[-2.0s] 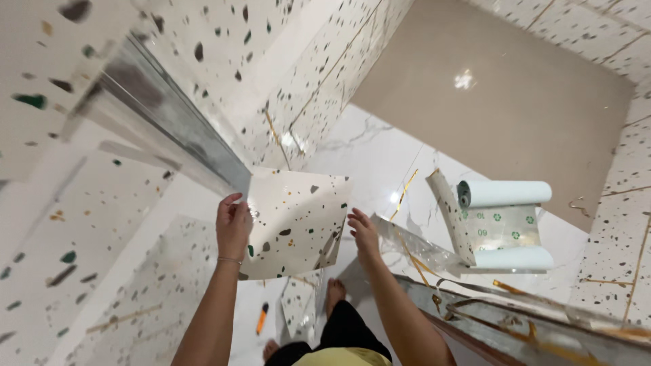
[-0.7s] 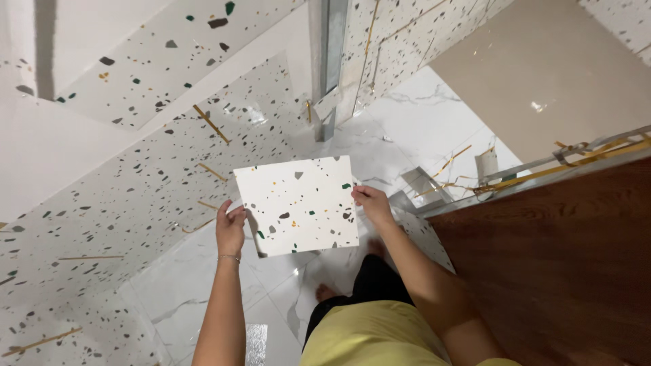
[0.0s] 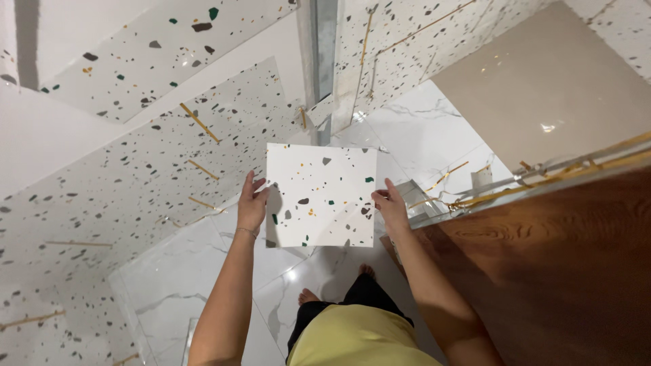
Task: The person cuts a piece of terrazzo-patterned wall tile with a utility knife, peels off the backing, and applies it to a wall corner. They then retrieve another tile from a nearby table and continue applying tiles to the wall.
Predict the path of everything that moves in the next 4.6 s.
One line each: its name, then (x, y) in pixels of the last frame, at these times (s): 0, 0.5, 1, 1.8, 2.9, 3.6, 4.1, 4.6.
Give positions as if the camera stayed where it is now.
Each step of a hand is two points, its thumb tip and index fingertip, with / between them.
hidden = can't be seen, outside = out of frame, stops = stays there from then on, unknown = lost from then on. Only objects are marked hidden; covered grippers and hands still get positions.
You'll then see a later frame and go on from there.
square terrazzo tile sheet: (320, 195) (327, 194) (308, 200) (255, 183) (339, 150) (300, 181) (309, 162) (309, 153)
left hand: (265, 191)/(251, 173) (268, 197)/(258, 184) (252, 201)/(244, 189) (262, 221)/(262, 221) (300, 155)/(285, 142) (275, 197)/(271, 195) (277, 173)/(271, 171) (293, 178)/(291, 174)
right hand: (373, 195)/(379, 182) (378, 192)/(381, 179) (363, 188)/(360, 184) (315, 207)/(311, 187) (378, 150)/(377, 151) (321, 188)/(316, 174) (347, 163)/(349, 149) (358, 167)/(363, 158)

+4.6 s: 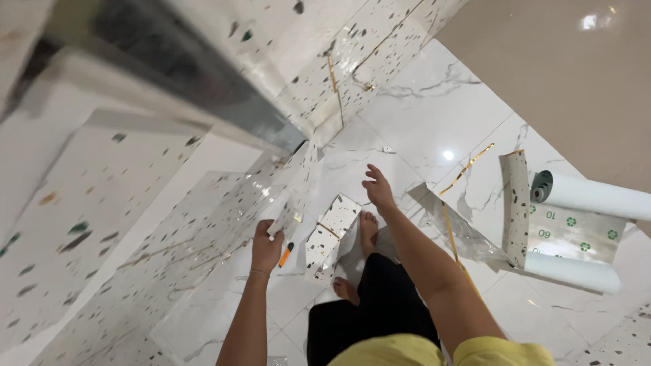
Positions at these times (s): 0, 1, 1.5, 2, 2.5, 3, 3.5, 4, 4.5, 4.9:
square terrazzo tile sheet: (295, 188) (321, 140) (340, 137) (344, 161) (319, 143) (352, 150) (360, 159) (339, 164) (312, 157) (311, 162)
small terrazzo tile offcut: (286, 176) (286, 176) (286, 176) (286, 176) (286, 176) (268, 173) (282, 208) (274, 174) (262, 198) (262, 198)
left hand: (281, 233)/(276, 225) (282, 171)/(280, 155) (285, 109)/(287, 99) (310, 37)/(304, 27) (288, 110)/(288, 100) (260, 149)/(253, 144) (280, 177)/(270, 172) (268, 139)/(243, 130) (297, 155)/(286, 149) (296, 159)/(292, 159)
right hand: (364, 185)/(369, 167) (362, 124)/(359, 121) (370, 118)/(367, 119) (360, 121)/(357, 123) (362, 120)/(357, 115) (366, 114)/(362, 116) (365, 113)/(362, 114) (354, 117)/(351, 120) (345, 116)/(341, 118) (343, 118)/(337, 119)

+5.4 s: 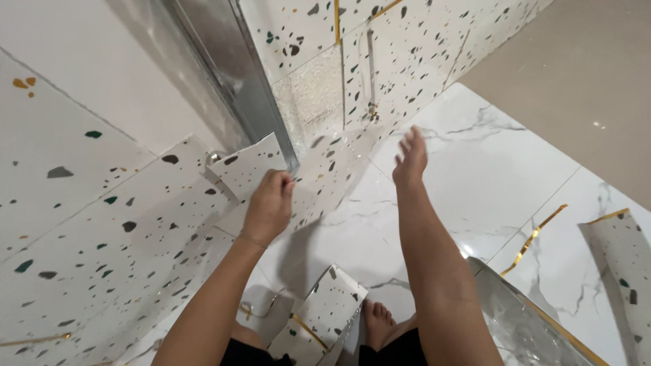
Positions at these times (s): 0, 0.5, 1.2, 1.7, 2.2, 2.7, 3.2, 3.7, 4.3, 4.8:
square terrazzo tile sheet: (317, 183) (314, 170) (303, 147) (304, 138) (307, 138) (306, 139) (303, 140) (304, 138) (305, 133) (304, 131)
left hand: (292, 185)/(287, 184) (286, 162)/(280, 161) (309, 93)/(307, 88) (304, 92)/(295, 95) (298, 94)/(297, 93) (296, 89)/(293, 87) (294, 90)/(291, 85) (299, 90)/(294, 86) (307, 86)/(303, 84) (300, 82)/(298, 79)
right hand: (409, 139)/(408, 129) (355, 157)/(356, 152) (323, 160)/(319, 162) (327, 159)/(322, 160) (326, 159)/(322, 161) (325, 160)/(320, 161) (326, 158)/(319, 161) (325, 156)/(321, 158) stops

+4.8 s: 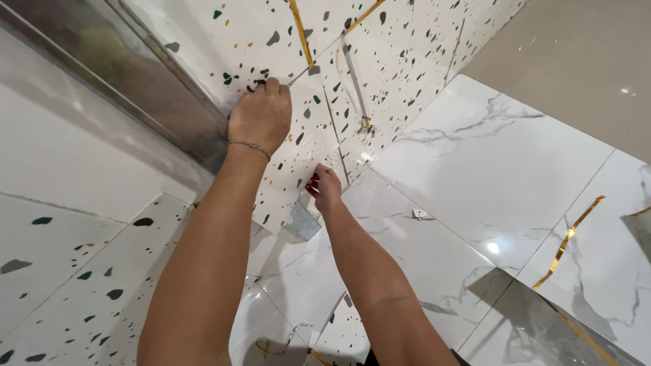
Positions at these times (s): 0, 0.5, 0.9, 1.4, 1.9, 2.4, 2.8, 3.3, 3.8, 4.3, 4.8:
square terrazzo tile sheet: (293, 148) (295, 149) (296, 150) (295, 148) (293, 145) (300, 184) (314, 194) (309, 174) (346, 110) (354, 137) (297, 186)
left hand: (279, 103)/(276, 99) (280, 102)/(277, 100) (280, 100)/(277, 97) (279, 98)/(276, 95) (279, 96)/(277, 93) (298, 98)/(284, 106) (317, 127)/(299, 114) (294, 125)/(287, 120) (298, 114)/(290, 114) (256, 125)/(261, 102) (309, 118)/(289, 137)
right hand: (319, 166)/(315, 168) (321, 165)/(318, 168) (321, 164)/(318, 167) (322, 161)/(317, 164) (321, 158)/(315, 163) (345, 169)/(343, 168) (354, 140)/(353, 137) (379, 137)/(386, 123) (361, 164)/(351, 171) (377, 165)/(382, 153) (348, 162)/(345, 153)

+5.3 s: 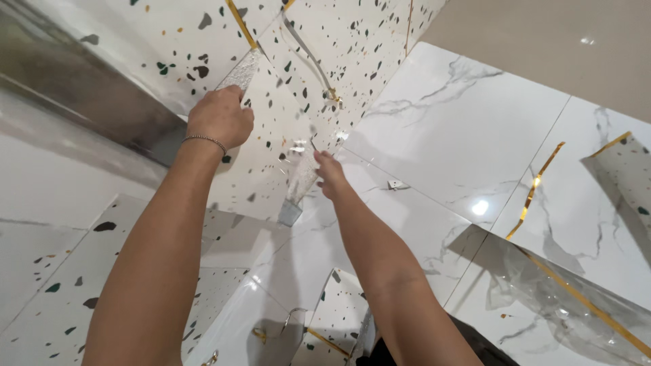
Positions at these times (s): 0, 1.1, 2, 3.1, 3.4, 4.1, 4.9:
square terrazzo tile sheet: (262, 147) (276, 141) (272, 137) stops
left hand: (248, 110)/(239, 99) (260, 88)/(247, 88) (254, 85)/(240, 88) (247, 83)/(235, 88) (244, 85)/(233, 88) (246, 82)/(234, 88) (250, 77)/(239, 82)
right hand: (318, 152)/(324, 149) (313, 153)/(311, 152) (308, 153)/(305, 149) stops

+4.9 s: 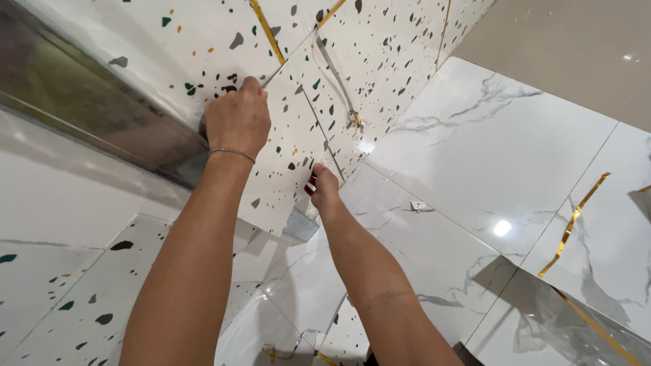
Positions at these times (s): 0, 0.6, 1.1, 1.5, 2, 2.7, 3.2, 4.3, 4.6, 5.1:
left hand: (265, 94)/(254, 97) (266, 96)/(254, 98) (266, 98)/(254, 101) (269, 100)/(257, 101) (264, 100)/(261, 94) (271, 101)/(260, 95) (269, 99)/(258, 95) (263, 93)/(250, 91) (261, 102)/(251, 103) (252, 94)/(220, 64)
right hand: (316, 165)/(314, 164) (317, 164)/(314, 163) (319, 157)/(312, 166) (317, 156)/(312, 169) (317, 155)/(321, 169) (326, 152)/(325, 156) (325, 151)/(326, 154) (273, 126)/(282, 89) (256, 133)/(270, 90) (274, 134)/(267, 99)

